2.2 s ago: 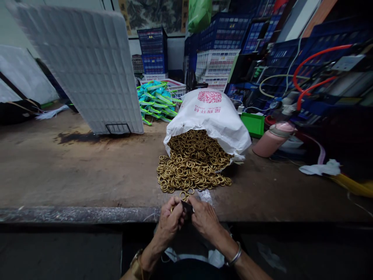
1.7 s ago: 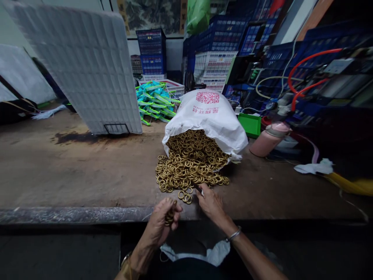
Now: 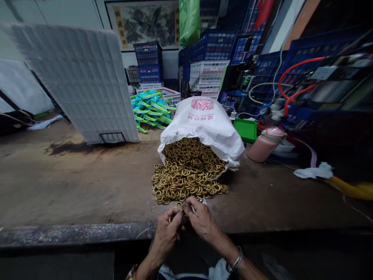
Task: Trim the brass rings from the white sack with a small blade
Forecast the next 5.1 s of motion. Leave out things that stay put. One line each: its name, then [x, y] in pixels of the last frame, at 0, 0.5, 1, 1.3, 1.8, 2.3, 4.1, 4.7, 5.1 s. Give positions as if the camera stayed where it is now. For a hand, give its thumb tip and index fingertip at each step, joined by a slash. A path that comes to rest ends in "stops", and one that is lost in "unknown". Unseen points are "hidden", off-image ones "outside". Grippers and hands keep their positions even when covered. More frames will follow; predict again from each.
small dark trimming blade: [192, 208] [191, 207] [188, 201] [188, 198] [190, 201] [191, 201] [192, 200] [192, 208] [192, 204]
handful of brass rings: [171, 220] [180, 225] [178, 213] [179, 210] [179, 212] [179, 214] hidden hidden hidden
left hand: [184, 211]/[185, 218] [182, 211]/[182, 219] [176, 205]/[178, 213] [177, 202]/[178, 211] [181, 202]/[179, 212] [178, 206]/[180, 213] [191, 245]/[190, 243] [182, 213]/[184, 219] [183, 207]/[183, 219]
right hand: [184, 204]/[186, 211] [184, 203]/[187, 213] [180, 198]/[184, 208] [179, 195]/[183, 206] [182, 196]/[187, 206] [182, 197]/[186, 208] [189, 199]/[189, 201] [184, 206]/[187, 213] [184, 201]/[186, 210]

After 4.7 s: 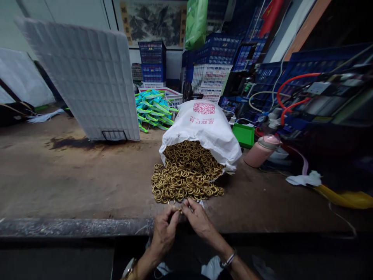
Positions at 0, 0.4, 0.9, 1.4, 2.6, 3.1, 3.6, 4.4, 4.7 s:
small dark trimming blade: [189, 208] [190, 204] [183, 206] [194, 202] [188, 208] [180, 214] [184, 199] [187, 191] [189, 199]
brass ring: hidden hidden hidden [183, 209] [177, 208] [174, 211] [175, 214] hidden hidden
left hand: [180, 212]/[181, 218] [182, 207]/[181, 218] [177, 203]/[177, 211] [171, 207]/[172, 214] [178, 211]/[177, 222] [179, 210]/[177, 219] [173, 216]/[175, 222] [170, 196]/[171, 198] [177, 198]/[177, 205]
right hand: [182, 205]/[185, 213] [182, 201]/[183, 209] [190, 213]/[182, 210] [196, 206]/[192, 203] [179, 207]/[183, 212] [188, 220]/[181, 217] [192, 202]/[186, 198] [183, 190]/[182, 195] [182, 197]/[183, 207]

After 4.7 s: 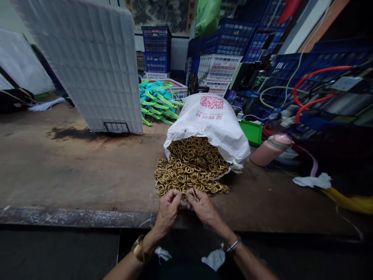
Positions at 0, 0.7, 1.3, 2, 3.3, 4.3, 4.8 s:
small dark trimming blade: [195, 196] [193, 196] [190, 198] [176, 182] [192, 195] [188, 197] [178, 191]
handful of brass rings: hidden [180, 209] [178, 215] [166, 217] [177, 209] [168, 219] [164, 217]
left hand: [183, 194]/[182, 201] [181, 200]/[180, 209] [182, 206]/[181, 213] [168, 200]/[170, 208] [179, 199]/[178, 209] [172, 203]/[173, 211] [167, 202]/[171, 204]
right hand: [187, 194]/[188, 203] [186, 194]/[187, 202] [197, 203]/[190, 198] [185, 184]/[182, 184] [184, 194]/[186, 202] [195, 202]/[189, 197] [182, 194]/[180, 191]

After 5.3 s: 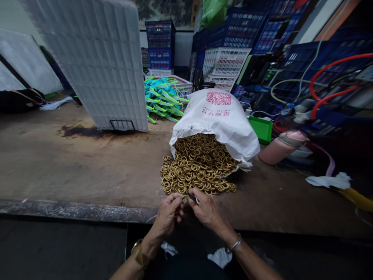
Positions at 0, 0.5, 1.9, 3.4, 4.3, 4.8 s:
small dark trimming blade: [193, 198] [195, 198] [180, 197] [197, 214] [189, 188] [194, 185]
handful of brass rings: [178, 211] [181, 213] [159, 219] [190, 232] [181, 229] [178, 219]
brass ring: [185, 199] [185, 200] [162, 211] hidden hidden hidden
left hand: [182, 196]/[182, 199] [184, 199]/[184, 205] [162, 204]/[165, 205] [193, 218]/[190, 225] [185, 213]/[187, 214] [183, 204]/[183, 208]
right hand: [190, 199]/[189, 200] [186, 195]/[188, 203] [186, 201]/[184, 197] [199, 218]/[195, 218] [194, 192]/[193, 189] [196, 188]/[193, 186]

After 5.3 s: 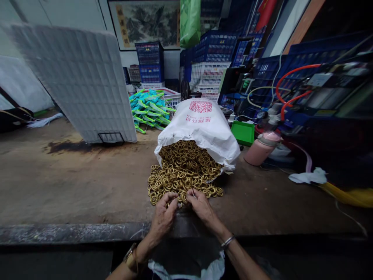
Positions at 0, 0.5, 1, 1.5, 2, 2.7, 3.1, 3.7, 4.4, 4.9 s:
small dark trimming blade: [194, 193] [196, 198] [191, 197] [184, 198] [193, 192] [189, 194] [188, 196] [184, 205] [186, 205] [174, 205]
handful of brass rings: [168, 205] hidden hidden hidden hidden hidden hidden hidden [160, 224] [155, 223]
brass ring: [181, 204] [186, 202] [183, 198] [181, 199] [185, 197] [180, 198] [180, 200] [179, 204] [165, 210] hidden
left hand: [177, 200]/[179, 197] [180, 198]/[181, 202] [183, 203]/[184, 204] [182, 202]/[183, 203] [184, 201]/[185, 204] [181, 201]/[183, 204] [180, 198]/[179, 207] [178, 201]/[175, 209] [164, 204]/[165, 213] [158, 205]/[161, 211]
right hand: [187, 196]/[189, 200] [189, 196]/[191, 202] [184, 193]/[183, 196] [181, 197]/[181, 201] [185, 190]/[186, 199] [181, 193]/[182, 200] [180, 194]/[183, 203] [187, 208]/[182, 209] [190, 209]/[185, 205] [183, 212]/[178, 206]

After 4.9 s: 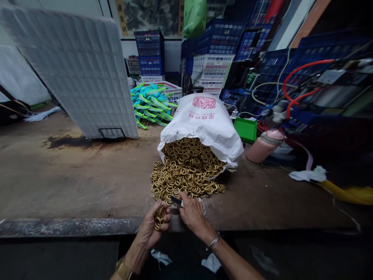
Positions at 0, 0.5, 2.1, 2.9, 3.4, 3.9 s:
small dark trimming blade: [177, 201] [182, 205] [180, 210] [172, 196] [185, 195] [191, 198]
handful of brass rings: [159, 219] [167, 219] [171, 229] hidden hidden hidden
brass ring: hidden hidden hidden hidden [182, 196] [180, 211]
left hand: [162, 202]/[165, 207] [171, 200]/[173, 205] [176, 207]/[173, 217] unknown
right hand: [186, 207]/[181, 201] [186, 209]/[180, 203] [190, 217]/[181, 210] [180, 200]/[176, 194] [182, 196]/[181, 198] [182, 206]/[187, 212]

